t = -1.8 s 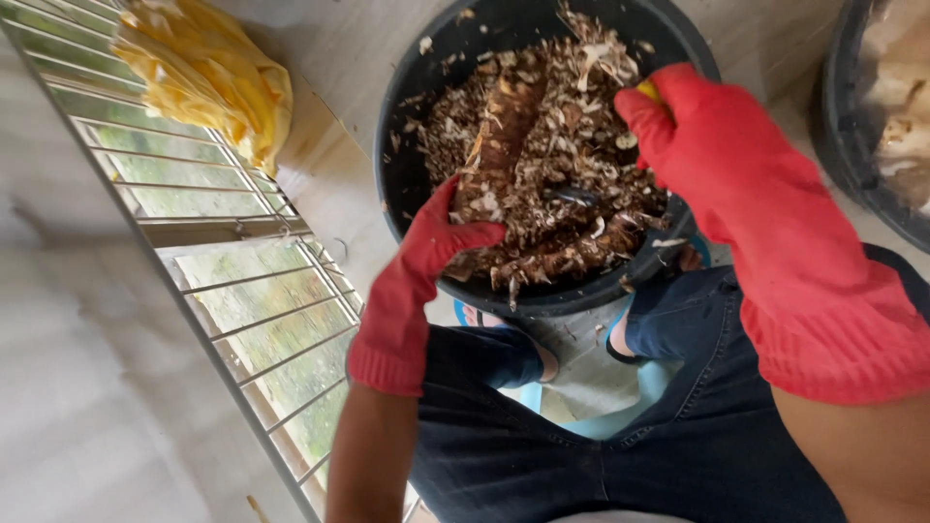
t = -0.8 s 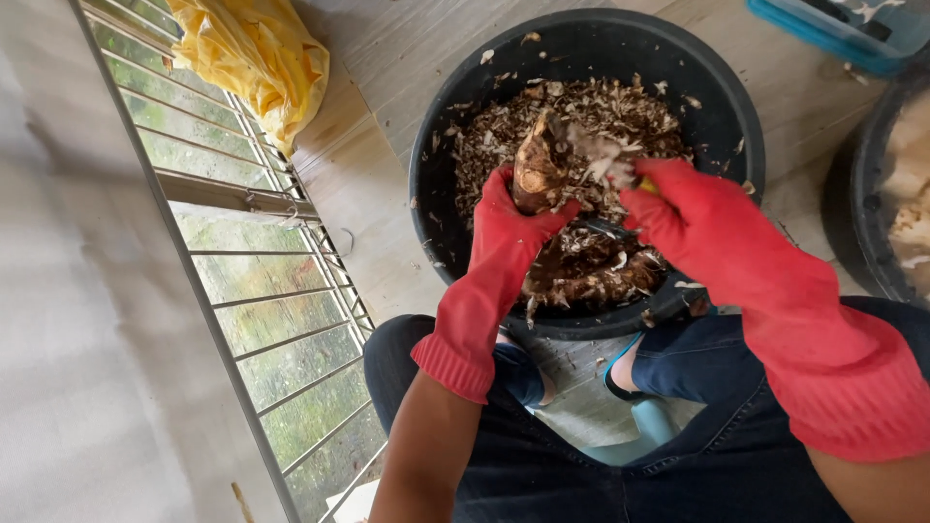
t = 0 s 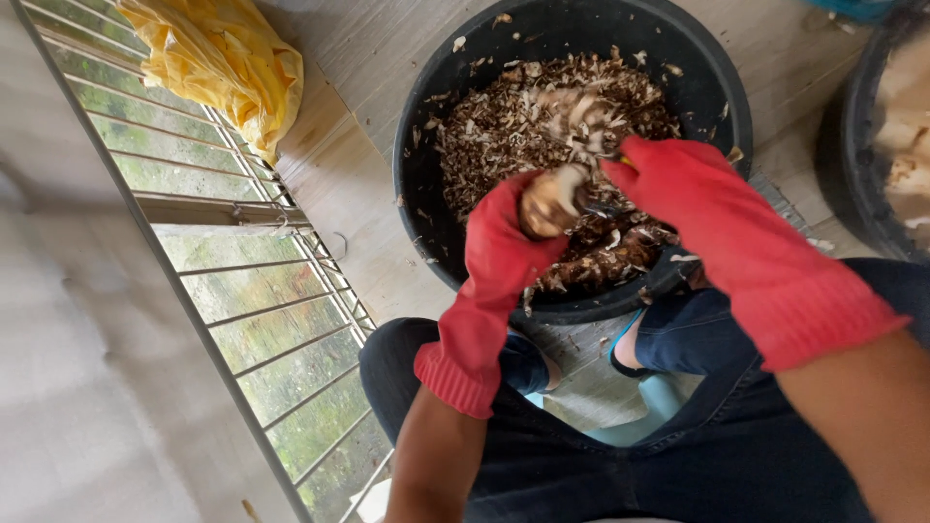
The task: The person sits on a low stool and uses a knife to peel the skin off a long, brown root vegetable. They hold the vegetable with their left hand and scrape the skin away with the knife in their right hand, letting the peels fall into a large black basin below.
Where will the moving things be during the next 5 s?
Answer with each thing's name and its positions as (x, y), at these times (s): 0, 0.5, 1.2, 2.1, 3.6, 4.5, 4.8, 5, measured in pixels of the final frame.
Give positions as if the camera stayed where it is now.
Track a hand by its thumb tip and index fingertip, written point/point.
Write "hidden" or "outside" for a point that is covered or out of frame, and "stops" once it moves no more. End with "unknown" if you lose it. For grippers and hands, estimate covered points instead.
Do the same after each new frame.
long brown root vegetable: (549, 206) (523, 178) (522, 188) (534, 225) (523, 182) (513, 181) (527, 197) (524, 186)
yellow-handled knife: (599, 144) (550, 185) (589, 132) (594, 143) (561, 182) (559, 178) (586, 136) (579, 136)
left hand: (567, 223)/(542, 181) (567, 200)/(528, 169) (563, 203)/(533, 177) (580, 226)/(558, 189) (554, 215)/(526, 174) (559, 206)/(526, 167) (567, 223)/(546, 180) (569, 217)/(542, 173)
right hand: (600, 180)/(621, 171) (559, 197)/(573, 190) (586, 161)/(609, 171) (604, 170)/(624, 166) (577, 201)/(596, 199) (570, 193)/(588, 198) (597, 154)/(623, 155) (587, 165)/(615, 175)

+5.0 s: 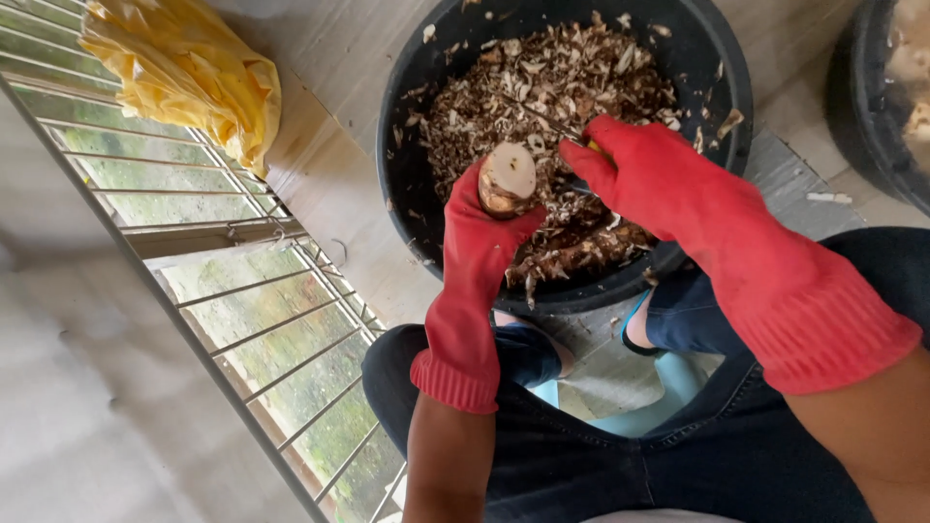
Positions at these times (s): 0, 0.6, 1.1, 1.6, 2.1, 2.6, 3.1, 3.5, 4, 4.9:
long brown root vegetable: (507, 186) (486, 175) (482, 169) (513, 169) (522, 187) (489, 184) (487, 180) (499, 185) (490, 175) (503, 171)
yellow-handled knife: (559, 129) (575, 182) (539, 171) (536, 187) (557, 129) (570, 126) (558, 175) (541, 168) (517, 202) (522, 201)
left hand: (557, 215)/(525, 171) (524, 197)/(477, 141) (542, 193)/(506, 157) (531, 196)/(508, 153) (544, 201)/(527, 169) (532, 204)/(498, 142) (423, 148)/(448, 126) (455, 152)/(501, 142) (443, 142)/(475, 150) (466, 144)/(481, 150)
right hand: (570, 161)/(603, 167) (597, 208)/(631, 207) (554, 185)/(577, 189) (554, 199)/(568, 180) (559, 168)/(577, 160) (578, 148)/(604, 149) (556, 164)/(544, 193) (548, 185)/(550, 199) (551, 226)/(551, 187) (547, 222)/(555, 187)

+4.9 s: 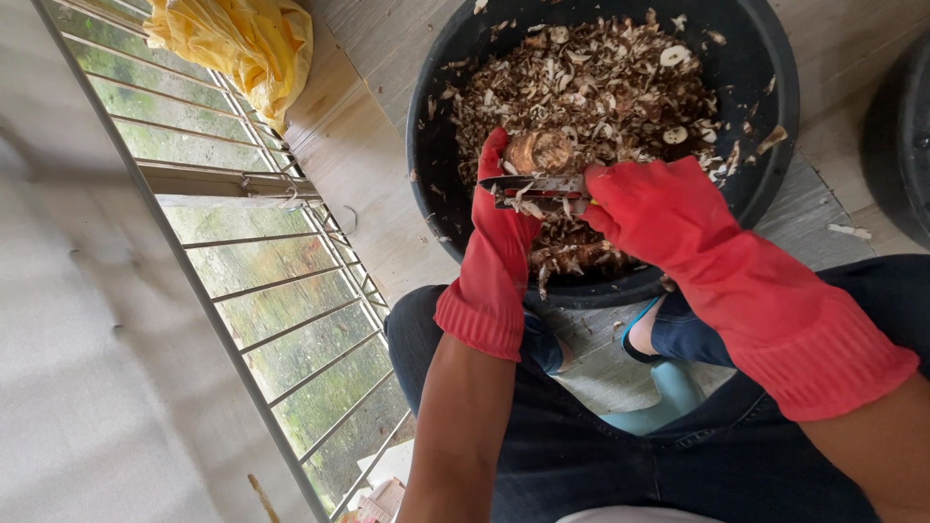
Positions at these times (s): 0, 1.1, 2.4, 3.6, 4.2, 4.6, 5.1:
long brown root vegetable: (539, 155) (522, 180) (532, 193) (537, 189) (563, 222) (569, 221) (596, 248)
yellow-handled knife: (557, 187) (626, 115) (565, 180) (563, 192) (598, 122) (628, 92) (643, 152)
left hand: (507, 123)/(520, 131) (493, 138)/(506, 146) (497, 156)/(557, 146) (516, 160)/(555, 166) (541, 176)/(567, 178) (544, 185)/(585, 191) (613, 299)/(555, 216)
right hand: (580, 211)/(592, 178) (602, 159)/(627, 156) (592, 204)/(586, 195) (575, 207)/(608, 216) (605, 152)/(625, 151) (639, 115)/(658, 136) (662, 187)/(669, 184)

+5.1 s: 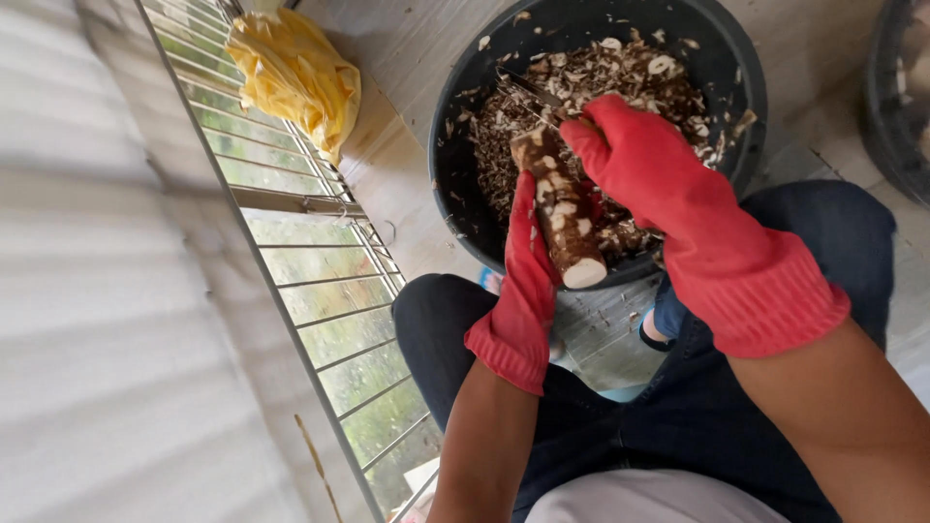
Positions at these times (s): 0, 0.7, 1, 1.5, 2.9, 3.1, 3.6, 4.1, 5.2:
long brown root vegetable: (558, 206) (570, 322) (537, 223) (529, 191) (506, 182) (502, 177) (502, 172) (522, 166) (539, 142)
yellow-handled knife: (554, 108) (561, 150) (534, 194) (513, 156) (518, 147) (523, 127) (517, 161) (527, 163) (568, 97)
left hand: (572, 244)/(525, 186) (535, 293)/(581, 288) (504, 196)/(546, 187) (507, 173)/(530, 157) (480, 162)/(513, 145) (481, 150)/(516, 137) (480, 155)/(517, 142) (492, 149)/(530, 137) (506, 97)/(542, 104)
right hand: (566, 129)/(586, 133) (569, 174)/(575, 182) (553, 215)/(559, 203) (530, 176)/(550, 164) (532, 163)/(550, 161) (535, 149)/(559, 153) (530, 170)/(554, 164) (544, 173)/(562, 164) (582, 117)/(591, 97)

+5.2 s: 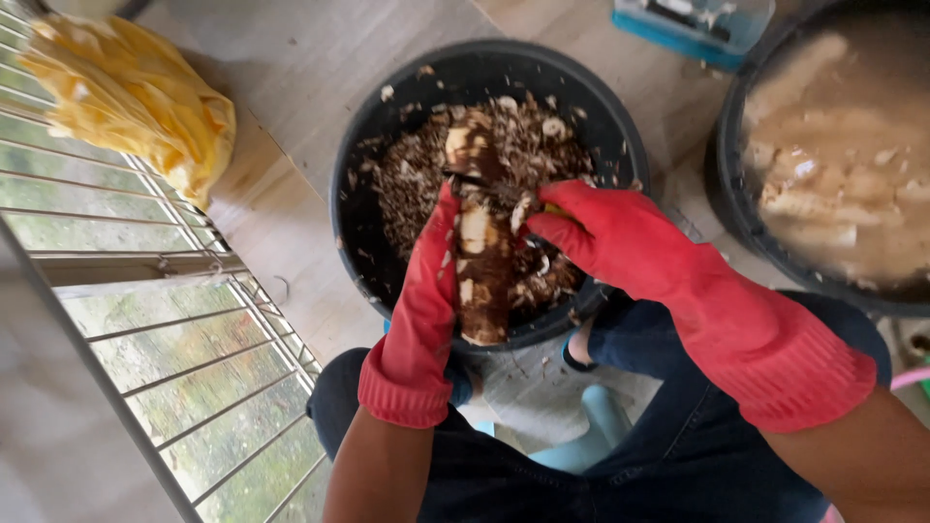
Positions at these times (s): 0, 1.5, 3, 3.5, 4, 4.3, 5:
long brown root vegetable: (478, 232) (476, 266) (484, 244) (473, 249) (474, 249) (472, 248) (454, 240)
yellow-handled knife: (516, 198) (503, 151) (488, 201) (489, 199) (479, 199) (472, 228) (478, 224)
left hand: (443, 185)/(479, 190) (475, 248)/(479, 209) (453, 217)/(477, 227) (449, 217)/(491, 214) (449, 207)/(494, 202) (458, 174)/(499, 168) (417, 215)/(448, 190)
right hand: (534, 224)/(537, 197) (526, 171)/(548, 177) (508, 222)/(523, 222) (507, 205)/(525, 209) (494, 222)/(528, 228) (493, 230)/(532, 250) (510, 239)/(523, 230)

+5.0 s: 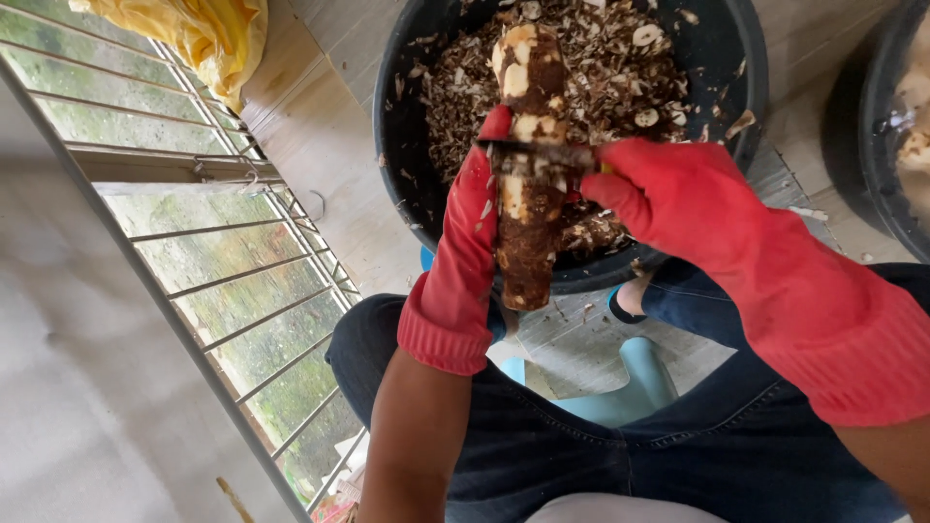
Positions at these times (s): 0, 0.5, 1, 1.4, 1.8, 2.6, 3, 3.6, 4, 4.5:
long brown root vegetable: (530, 169) (533, 196) (555, 228) (560, 228) (563, 223) (563, 219) (564, 221) (570, 223) (557, 223) (567, 227)
yellow-handled knife: (557, 153) (610, 88) (589, 177) (570, 176) (578, 161) (580, 151) (589, 137) (645, 120) (590, 130) (620, 95)
left hand: (492, 134)/(530, 105) (499, 138)/(560, 145) (524, 180)/(565, 182) (548, 176)/(590, 183) (533, 182)/(577, 187) (519, 179)/(585, 180) (547, 171)/(583, 175) (542, 172)/(591, 167) (527, 172)/(585, 179) (536, 165)/(596, 177)
right hand: (597, 175)/(608, 165) (629, 122)/(639, 128) (617, 207)/(612, 183) (595, 201)/(606, 185) (601, 186)/(615, 184) (605, 177)/(619, 158) (608, 165)/(624, 166) (642, 133)/(662, 115) (618, 159)/(621, 151) (634, 128)/(649, 127)

